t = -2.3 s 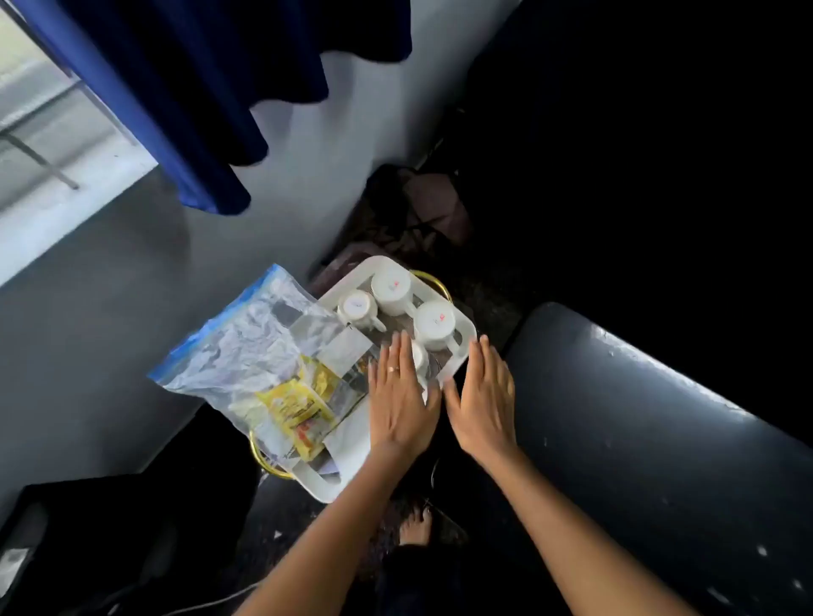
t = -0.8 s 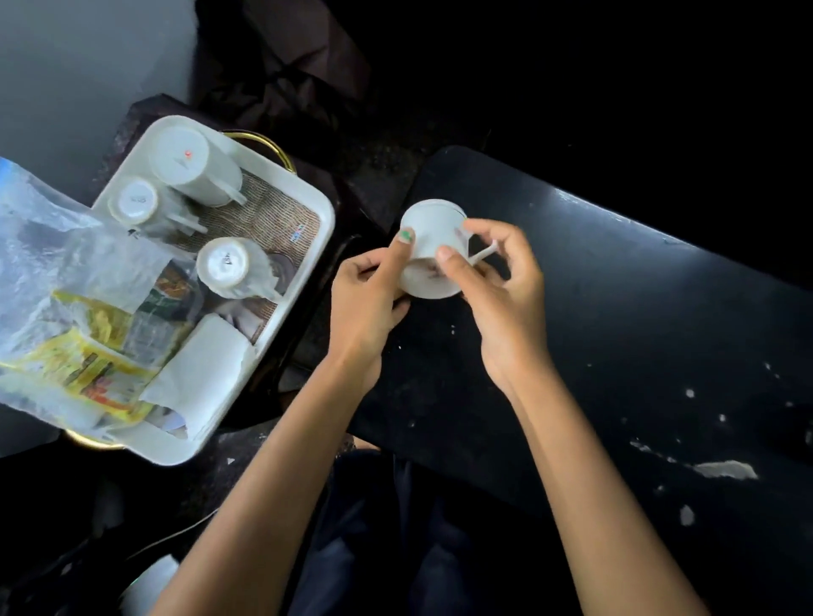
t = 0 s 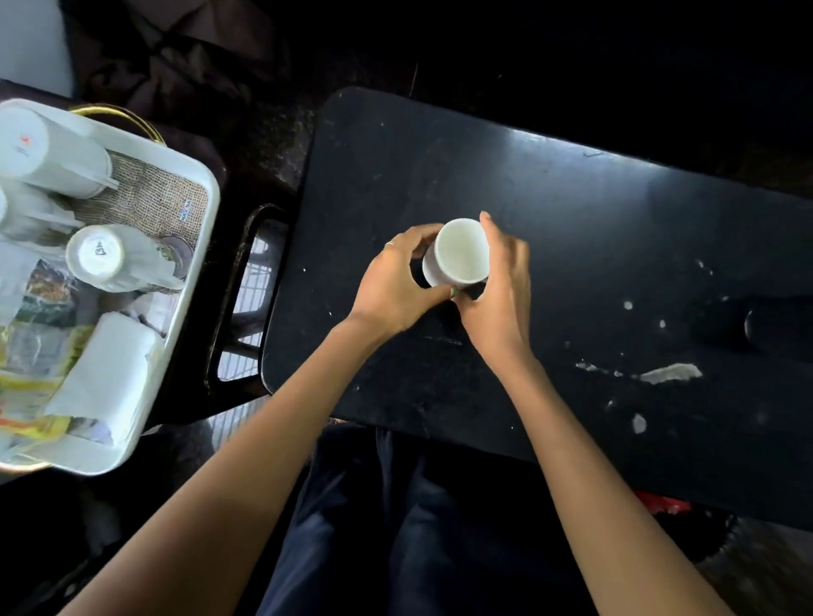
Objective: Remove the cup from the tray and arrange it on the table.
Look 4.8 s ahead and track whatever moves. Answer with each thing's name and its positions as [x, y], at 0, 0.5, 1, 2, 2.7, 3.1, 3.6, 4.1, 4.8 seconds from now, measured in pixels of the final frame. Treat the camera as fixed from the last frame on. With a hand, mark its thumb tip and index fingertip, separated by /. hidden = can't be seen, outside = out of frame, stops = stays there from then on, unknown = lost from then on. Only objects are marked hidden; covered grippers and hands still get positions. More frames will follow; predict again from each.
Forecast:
plain white mug: [457, 254] [459, 247] [462, 235] stops
plain white mug: [48, 151] [48, 151] [48, 151] [48, 151] [46, 140] [54, 135] [204, 186] [445, 272] [565, 279]
left hand: [459, 288]/[445, 228] [460, 279]/[435, 219] [465, 271]/[433, 209] [69, 206]/[20, 158] [8, 145]/outside outside [141, 183]/[165, 189] [457, 303]/[424, 247] [571, 314]/[562, 253]
right hand: [459, 293]/[485, 218] [472, 275]/[481, 219] [469, 262]/[484, 207] [135, 224]/[121, 190] [85, 189]/[84, 144] [70, 172]/[68, 113] [183, 194]/[205, 148] [412, 331]/[483, 216] [564, 310]/[599, 254]

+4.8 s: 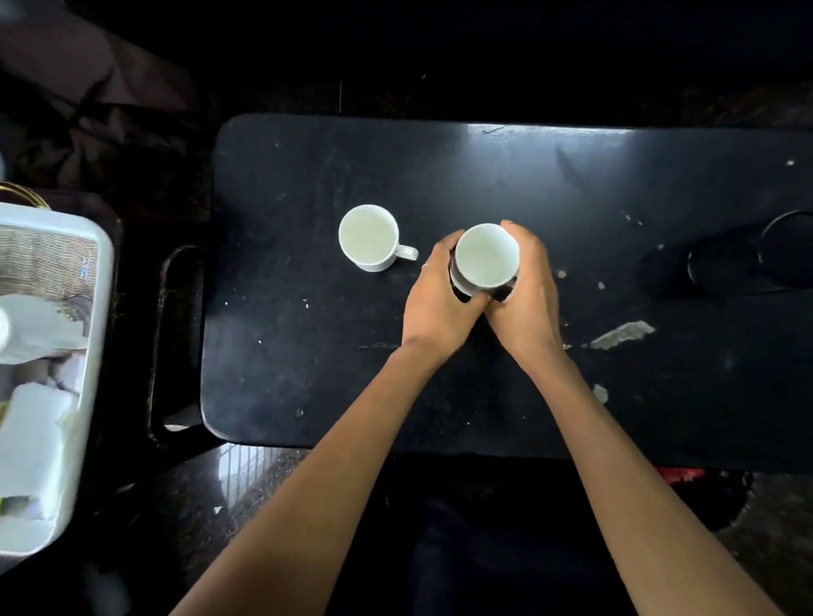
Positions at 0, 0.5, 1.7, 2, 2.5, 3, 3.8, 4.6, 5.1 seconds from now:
plain white mug: [484, 259] [481, 254] [499, 251] stops
patterned white teacup: [32, 329] [32, 329] [32, 329] [32, 329] [19, 324] outside [328, 313] [370, 311] [361, 310]
left hand: [489, 293]/[467, 234] [486, 301]/[453, 233] [98, 350]/[48, 312] [4, 356]/outside [3, 336]/outside outside [321, 343]/[315, 279] [375, 344]/[357, 285] [321, 340]/[285, 284]
right hand: [486, 291]/[506, 227] [483, 285]/[496, 219] [152, 338]/[138, 287] [4, 343]/outside [32, 339]/[30, 287] outside [327, 349]/[353, 272] [378, 341]/[382, 288] [349, 338]/[356, 287]

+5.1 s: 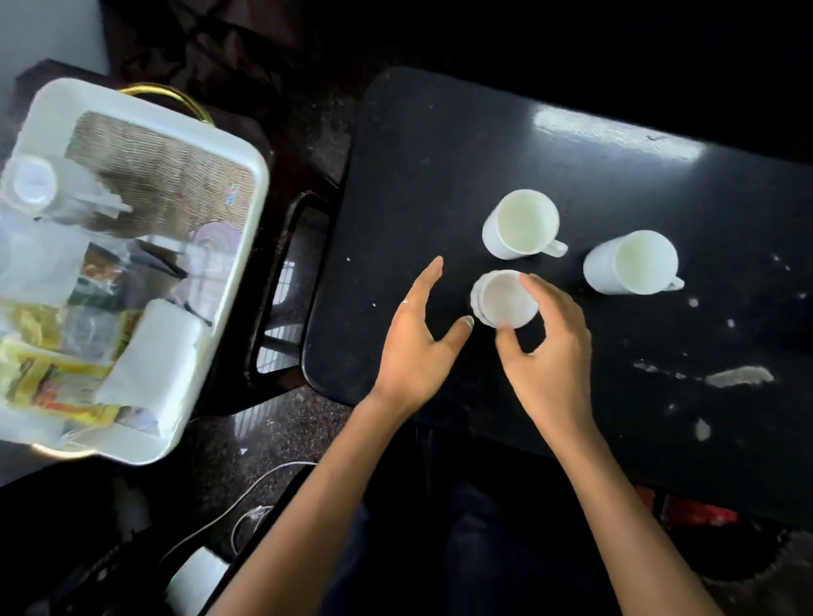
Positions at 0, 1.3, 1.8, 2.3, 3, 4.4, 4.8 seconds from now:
patterned white teacup: [51, 188] [70, 181] [109, 171] [226, 213] [466, 313] [583, 343] [585, 350]
left hand: [469, 320]/[440, 256] [45, 175]/outside [16, 173]/[16, 166] [167, 197]/[164, 194] [479, 362]/[451, 275] [574, 340]/[586, 280] [517, 272]/[479, 215]
right hand: [501, 325]/[521, 276] [84, 193]/[112, 223] [122, 149]/[122, 173] [186, 211]/[240, 135] [459, 360]/[460, 260] [592, 358]/[624, 298] [554, 282]/[573, 216]

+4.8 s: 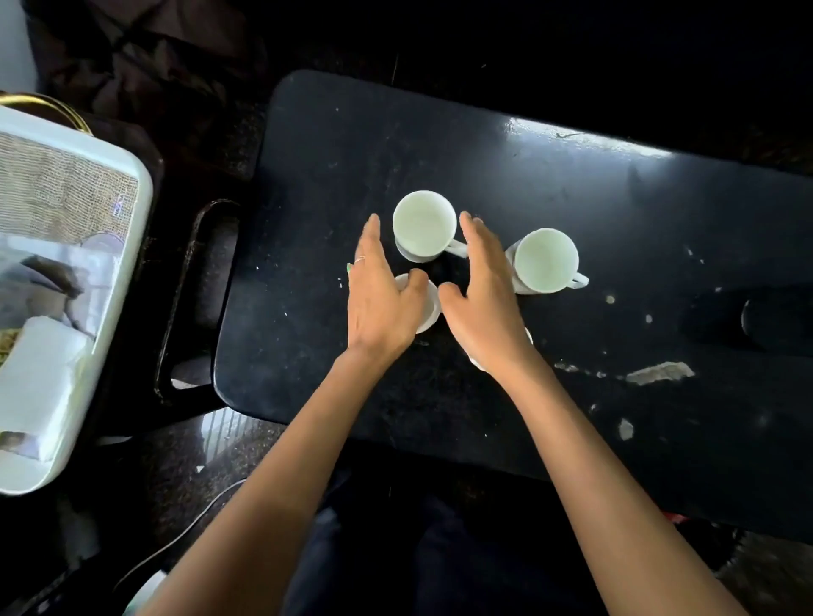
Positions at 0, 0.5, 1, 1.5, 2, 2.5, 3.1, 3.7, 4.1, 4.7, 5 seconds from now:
plain white mug: [424, 226] [428, 183] [435, 159] stops
plain white mug: [542, 262] [542, 262] [542, 262] [540, 268] [545, 217] [539, 188] stops
patterned white teacup: [420, 302] [420, 302] [420, 302] [420, 302] [420, 302] [420, 302] [420, 302] [412, 292] [413, 246] [415, 235] [415, 235]
left hand: [413, 274]/[374, 217] [414, 235]/[396, 173] [426, 202]/[374, 146] [545, 284]/[523, 237] [551, 236]/[520, 193] [540, 215]/[508, 172] [417, 313]/[400, 258] [394, 310]/[381, 277] [393, 261]/[378, 229] [407, 303]/[388, 275] [476, 379]/[458, 333]
right hand: [447, 282]/[464, 215] [435, 233]/[468, 166] [475, 205]/[515, 125] [559, 293]/[601, 251] [544, 231]/[594, 201] [552, 197]/[604, 167] [448, 322]/[459, 269] [409, 318]/[436, 278] [408, 268]/[436, 239] [493, 310]/[515, 262] [512, 398]/[550, 352]

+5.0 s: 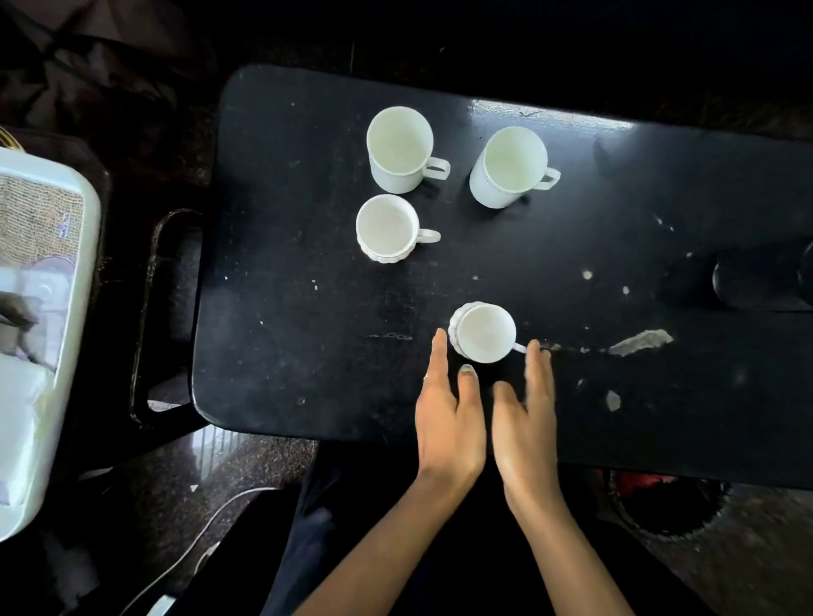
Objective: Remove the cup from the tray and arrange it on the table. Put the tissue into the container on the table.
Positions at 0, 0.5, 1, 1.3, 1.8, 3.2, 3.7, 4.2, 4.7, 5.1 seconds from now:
patterned white teacup: [483, 331] [492, 304] [501, 246] stops
stack of white tissues: [22, 419] [22, 419] [22, 419] [22, 419] [22, 419] [36, 395] [15, 391] outside [17, 338] [126, 313]
left hand: [462, 368]/[440, 323] [476, 325]/[465, 281] [487, 274]/[466, 229] [493, 277]/[456, 232] [403, 316]/[380, 259] [23, 442]/outside [7, 417]/outside outside outside [49, 298]/[72, 300]
right hand: [499, 383]/[532, 333] [501, 325]/[536, 288] [509, 270]/[545, 237] [513, 282]/[562, 238] [450, 312]/[480, 249] [16, 390]/[27, 360] [8, 383]/[6, 389] outside outside [119, 315]/[99, 292]

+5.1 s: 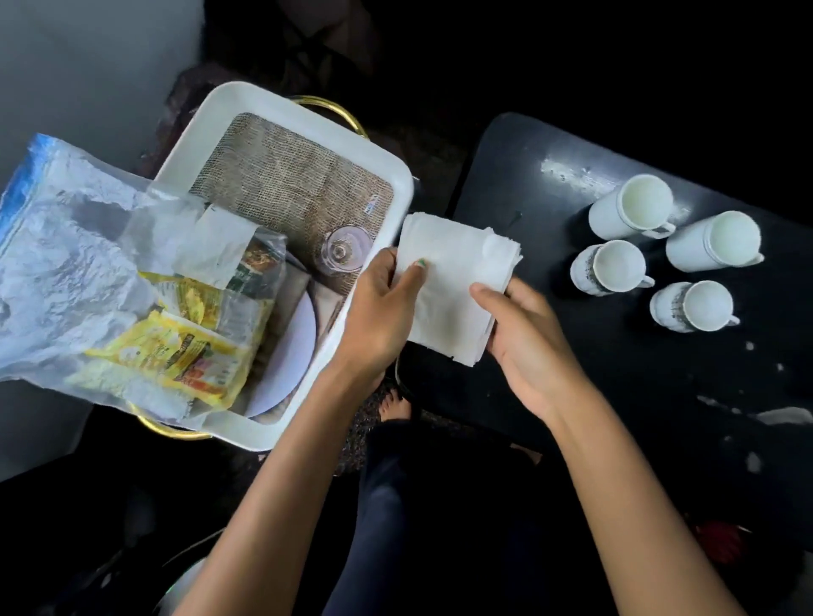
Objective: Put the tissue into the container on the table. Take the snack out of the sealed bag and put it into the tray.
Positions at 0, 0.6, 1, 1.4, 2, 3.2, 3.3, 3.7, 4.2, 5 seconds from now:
stack of white tissues: [453, 287] [783, 325] outside outside outside [807, 293] stops
black cylindrical container: outside outside outside outside outside [810, 321] [792, 310] [782, 294] stops
left hand: [421, 263]/[433, 268] [731, 318]/[773, 312] outside outside outside outside/[809, 308] [802, 365]/[793, 295] [777, 347]/[771, 275] [783, 350]/[759, 299] [520, 359]/[513, 303]
right hand: [470, 288]/[456, 266] [787, 341]/[810, 335] outside outside outside outside outside [800, 367]/outside [798, 367]/outside [566, 351]/[579, 291]

